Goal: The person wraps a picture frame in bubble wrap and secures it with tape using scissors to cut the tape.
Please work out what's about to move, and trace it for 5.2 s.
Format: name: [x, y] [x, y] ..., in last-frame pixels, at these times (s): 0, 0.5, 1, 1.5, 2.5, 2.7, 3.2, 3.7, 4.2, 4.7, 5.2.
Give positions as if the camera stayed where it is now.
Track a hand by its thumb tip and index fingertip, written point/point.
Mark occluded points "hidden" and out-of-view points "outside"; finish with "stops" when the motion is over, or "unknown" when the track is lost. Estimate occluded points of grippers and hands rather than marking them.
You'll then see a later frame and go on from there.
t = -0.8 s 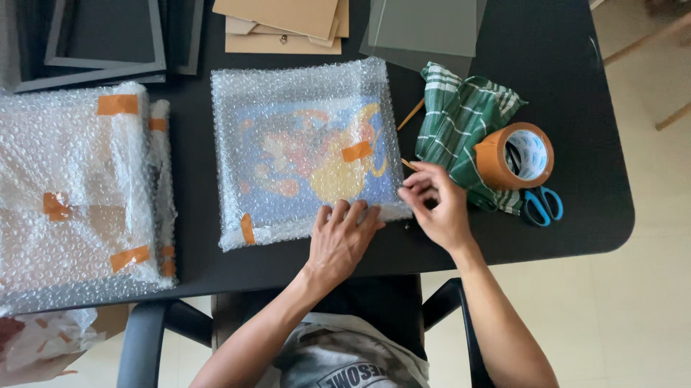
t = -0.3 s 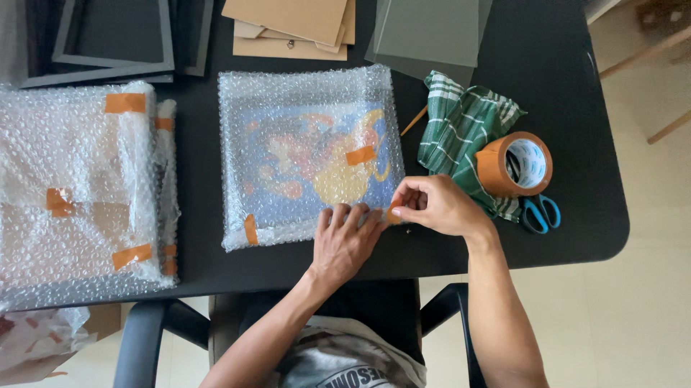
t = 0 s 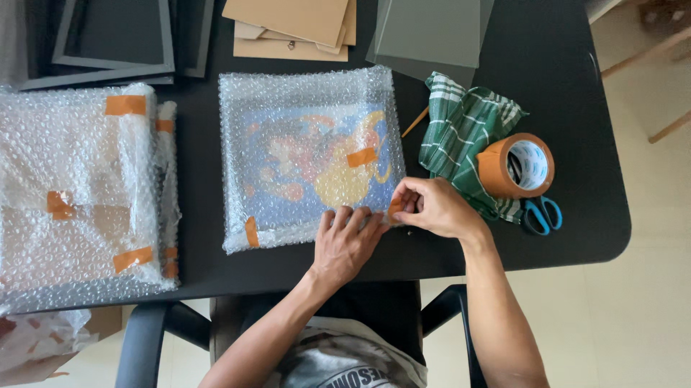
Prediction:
bubble-wrapped colorful picture frame: [313, 158] [313, 158] [313, 158] [313, 158] [313, 158] [313, 158] [313, 158] [318, 158] [336, 163] [373, 196] [364, 159]
strip of orange tape: [395, 212] [394, 207] [393, 210] [394, 212] [396, 209] [396, 209] [396, 209] [396, 209] [381, 241] [305, 262] [250, 135]
left hand: [383, 226]/[380, 216] [383, 227]/[380, 216] [384, 225]/[380, 216] [388, 223]/[385, 214] [281, 229]/[262, 209] [255, 246]/[248, 233] [272, 252]/[226, 212] [257, 198]/[215, 177] [260, 133]/[245, 129] [349, 106]/[344, 77] [277, 220]/[240, 191]
right hand: [394, 220]/[393, 207] [394, 219]/[390, 194] [386, 197]/[400, 182] [389, 195]/[405, 184] [406, 181]/[417, 168] [407, 179]/[418, 164] [375, 143]/[389, 124] [321, 91]/[337, 86] [366, 91]/[378, 95] [434, 180]/[436, 178] [415, 194]/[399, 190]

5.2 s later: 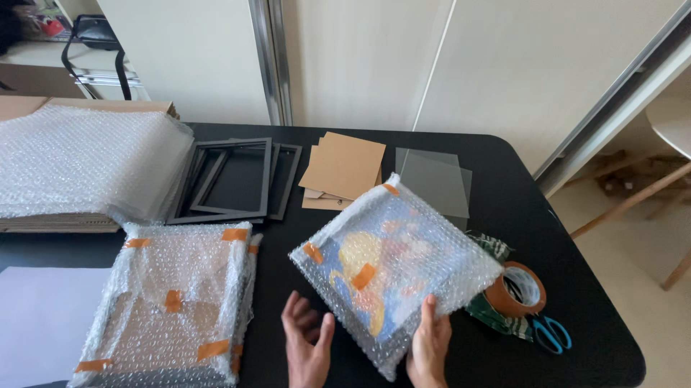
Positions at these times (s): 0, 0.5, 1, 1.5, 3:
bubble-wrapped colorful picture frame: [392, 272] [370, 280] stops
strip of orange tape: [313, 253] [307, 228] [311, 230] stops
left hand: [330, 312]/[302, 292] [314, 299]/[310, 276] [313, 286]/[294, 268] [313, 345]/[318, 313] [292, 345]/[306, 332]
right hand: [432, 297]/[419, 297] [430, 319]/[423, 316] [423, 349]/[431, 299] [429, 342]/[424, 313] [445, 338]/[438, 324]

